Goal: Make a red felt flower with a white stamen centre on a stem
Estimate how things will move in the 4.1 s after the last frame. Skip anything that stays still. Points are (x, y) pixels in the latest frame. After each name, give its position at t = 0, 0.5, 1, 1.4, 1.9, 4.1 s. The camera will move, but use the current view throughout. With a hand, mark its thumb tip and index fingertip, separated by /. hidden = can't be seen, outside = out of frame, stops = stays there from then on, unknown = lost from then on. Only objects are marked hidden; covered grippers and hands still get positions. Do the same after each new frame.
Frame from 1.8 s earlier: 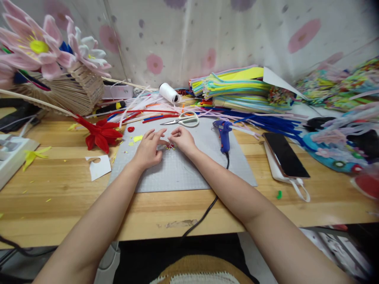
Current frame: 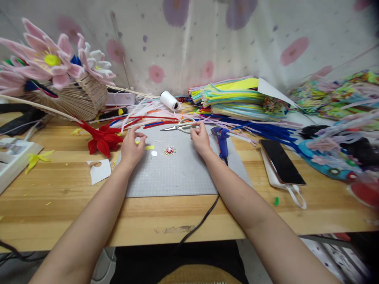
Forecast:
left hand: (143, 137)/(141, 126) (155, 140)/(160, 131) (160, 139)/(165, 128) (164, 140)/(171, 126) (153, 136)/(157, 125) (133, 119)/(128, 118)
right hand: (190, 129)/(191, 126) (182, 138)/(181, 134) (170, 139)/(174, 131) (174, 134)/(180, 129) (184, 135)/(185, 127) (188, 150)/(186, 138)

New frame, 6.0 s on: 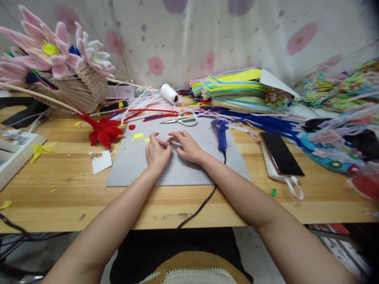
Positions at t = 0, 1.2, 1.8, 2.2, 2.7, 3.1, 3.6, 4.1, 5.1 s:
left hand: (168, 146)/(159, 134) (159, 150)/(161, 127) (160, 151)/(166, 129) (159, 150)/(164, 126) (160, 150)/(165, 128) (160, 150)/(166, 128) (160, 150)/(164, 126) (168, 140)/(164, 126) (170, 142)/(166, 123)
right hand: (180, 148)/(165, 136) (183, 146)/(170, 131) (188, 143)/(183, 135) (185, 142)/(181, 135) (183, 140)/(182, 132) stops

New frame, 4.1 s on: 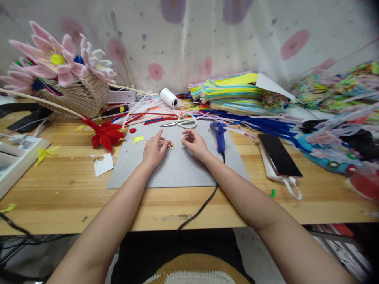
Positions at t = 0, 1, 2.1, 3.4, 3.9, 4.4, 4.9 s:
left hand: (168, 143)/(165, 129) (171, 145)/(166, 127) (164, 136)/(153, 127) (155, 149)/(157, 128) (157, 152)/(162, 131) (158, 153)/(166, 134) (158, 153)/(165, 134)
right hand: (181, 141)/(182, 134) (181, 141)/(182, 134) (160, 131)/(164, 128) (165, 137)/(168, 132) (166, 139)/(168, 135) (167, 141)/(167, 136) (169, 135)/(170, 132)

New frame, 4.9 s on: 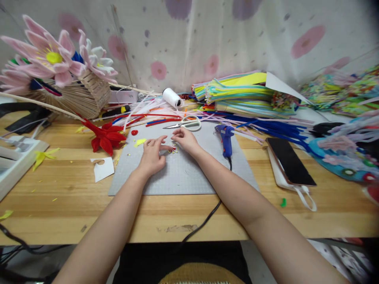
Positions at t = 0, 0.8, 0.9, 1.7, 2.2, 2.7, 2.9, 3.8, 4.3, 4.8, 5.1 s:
blue hot glue gun: (226, 138) (226, 138) (226, 138) (226, 138) (226, 138) (226, 138) (226, 138) (206, 144) (204, 144) (205, 145) (207, 135)
left hand: (161, 157)/(169, 137) (160, 157)/(167, 136) (160, 156)/(167, 136) (158, 151)/(154, 145) (157, 152)/(154, 151) (157, 145)/(153, 143) (161, 146)/(155, 147) (153, 142)/(154, 144) (159, 149)/(158, 137) (152, 144)/(156, 134) (157, 146)/(158, 135)
right hand: (172, 138)/(173, 135) (179, 135)/(179, 131) (179, 135)/(179, 131) (189, 140)/(186, 138) (208, 148)/(204, 147) (224, 145)/(232, 144) (214, 140)/(219, 138) (194, 147)/(195, 151) (194, 147)/(195, 151) (194, 147)/(195, 151) (191, 144)/(194, 141)

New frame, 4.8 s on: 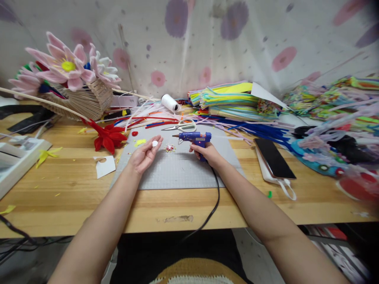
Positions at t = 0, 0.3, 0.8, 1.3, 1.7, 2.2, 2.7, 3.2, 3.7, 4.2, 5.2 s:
blue hot glue gun: (198, 139) (199, 131) (164, 127) (168, 124) (181, 128) (182, 140) (182, 139) stops
left hand: (152, 143)/(155, 135) (156, 145)/(157, 135) (158, 147)/(160, 139) (158, 143)/(161, 145) (151, 140)/(159, 142) (152, 140)/(154, 145) (154, 142)/(159, 143) (155, 143)/(156, 145) (156, 142)/(158, 143) stops
right hand: (190, 145)/(191, 150) (187, 142)/(190, 140) (160, 145)/(164, 138) (160, 142)/(165, 136) (175, 136)/(179, 144) (175, 147)/(179, 150) (176, 146)/(182, 149) stops

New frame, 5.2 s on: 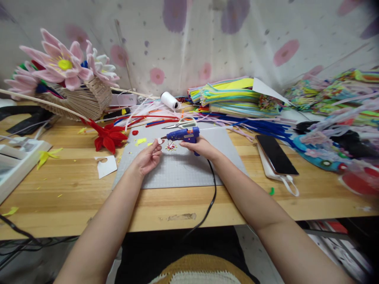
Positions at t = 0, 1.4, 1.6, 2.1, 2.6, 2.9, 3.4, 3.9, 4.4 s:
right hand: (179, 143)/(184, 145) (177, 143)/(184, 146) (178, 144)/(183, 146) (178, 145)/(178, 141) (178, 144)/(177, 139) (179, 145)/(178, 140) (178, 145)/(178, 142) (179, 147)/(180, 144) (180, 144)/(178, 139)

